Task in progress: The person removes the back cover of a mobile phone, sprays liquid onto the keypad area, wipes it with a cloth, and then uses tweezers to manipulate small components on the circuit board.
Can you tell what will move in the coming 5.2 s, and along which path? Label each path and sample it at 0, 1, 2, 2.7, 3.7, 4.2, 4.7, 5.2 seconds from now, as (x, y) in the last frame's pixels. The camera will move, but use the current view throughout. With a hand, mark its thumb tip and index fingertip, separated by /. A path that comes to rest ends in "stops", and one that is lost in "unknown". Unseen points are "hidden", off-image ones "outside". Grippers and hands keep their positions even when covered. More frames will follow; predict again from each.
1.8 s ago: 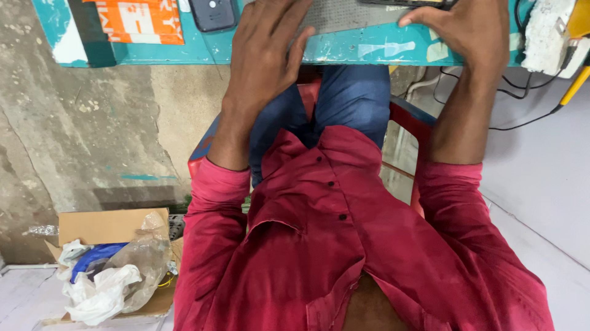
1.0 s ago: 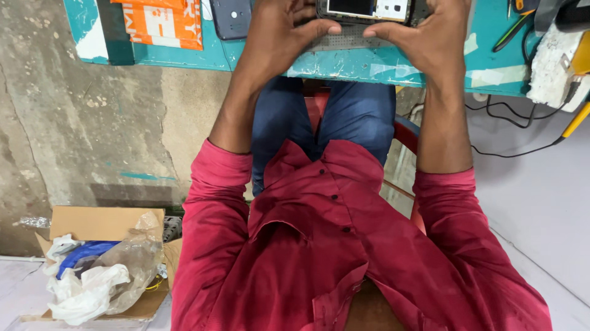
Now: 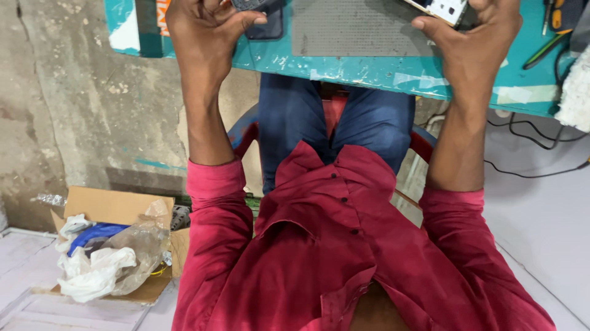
phone circuit board with screen: (431, 6) (421, 12) (402, 16) (364, 28) (376, 19) (386, 22) (386, 24) (382, 29)
black phone housing frame: (247, 4) hidden outside stops
white keypad dome sheet: (448, 9) (443, 15) (425, 26) (373, 43) (382, 39) (395, 33) (396, 29) (401, 37)
left hand: (258, 5)/(228, 9) outside (332, 22)/outside outside outside/(389, 1) (346, 8)/(402, 20) (349, 11)/(404, 17) (345, 5)/(396, 16)
right hand: (422, 26)/outside (413, 32)/outside (388, 37)/(464, 1) (427, 35)/(451, 17) (394, 52)/(394, 40) (381, 42)/(390, 28) (388, 39)/(392, 29) (407, 37)/(414, 44)

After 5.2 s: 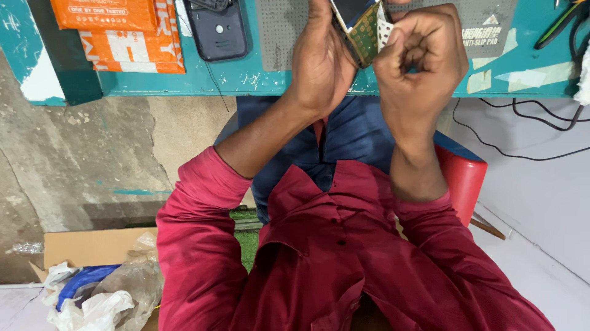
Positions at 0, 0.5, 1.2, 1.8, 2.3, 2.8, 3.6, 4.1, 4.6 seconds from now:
phone circuit board with screen: (359, 22) (361, 23) (350, 19) (353, 26) (347, 29) (352, 23) (323, 118) (324, 158) (362, 174)
white keypad dome sheet: (383, 29) (402, 36) (407, 34) (521, 39) hidden hidden (455, 114) (474, 164) (474, 164)
left hand: outside/(374, 5) outside/(378, 6) outside outside outside outside (290, 105)/(325, 90) (295, 151)/(324, 137) (334, 160)/(370, 154)
right hand: (390, 29)/(400, 38) (420, 30)/(415, 38) (438, 24)/(426, 34) (553, 35)/(554, 27) (497, 44)/(510, 52) (502, 52)/(504, 45) (430, 129)/(443, 118) (494, 83)/(547, 47) (474, 55)/outside

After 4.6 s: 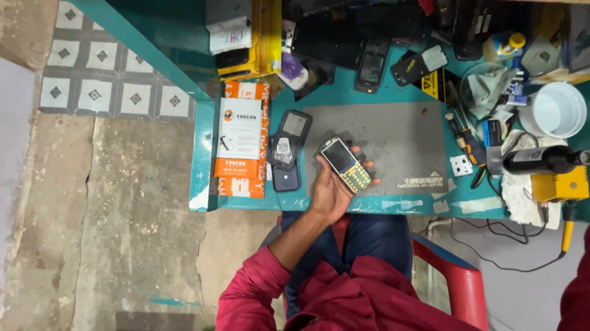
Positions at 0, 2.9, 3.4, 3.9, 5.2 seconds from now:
phone circuit board with screen: (346, 165) (269, 5) (270, 4) (278, 13) (307, 33)
clear spray bottle: hidden hidden hidden (477, 48) (344, 101)
left hand: (317, 156)/(351, 145) (273, 10)/outside (274, 9)/outside (273, 12)/outside (295, 19)/(304, 18)

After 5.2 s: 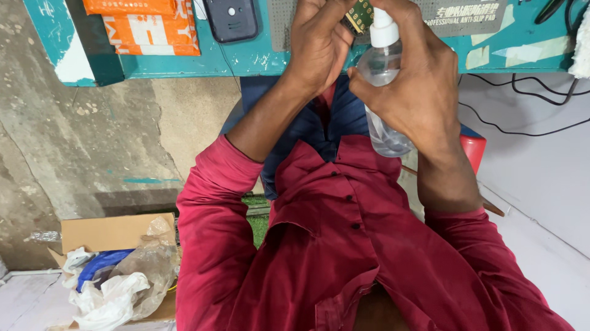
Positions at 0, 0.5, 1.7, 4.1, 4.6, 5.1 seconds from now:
phone circuit board with screen: (358, 13) (359, 14) (364, 15) outside outside outside
right hand: (356, 71)/(381, 7) (355, 70)/(384, 2) (364, 63)/outside unknown

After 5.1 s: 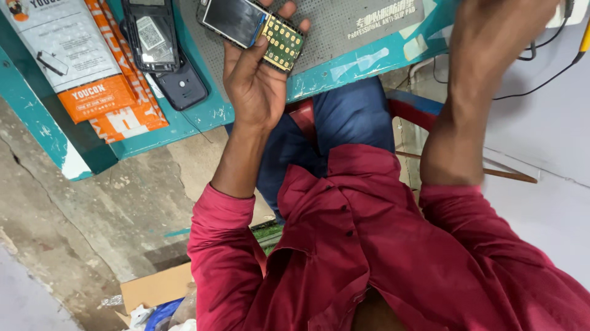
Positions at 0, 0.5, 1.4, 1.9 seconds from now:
phone circuit board with screen: (251, 29) (253, 27) (265, 34) (266, 42)
bright green handled tool: hidden hidden (394, 22) (402, 3)
left hand: (262, 38)/(252, 2) (262, 36)/(253, 3) (257, 37)/(254, 11) (255, 39)/(249, 18)
right hand: outside outside (386, 37)/(401, 16) (382, 7)/(385, 11)

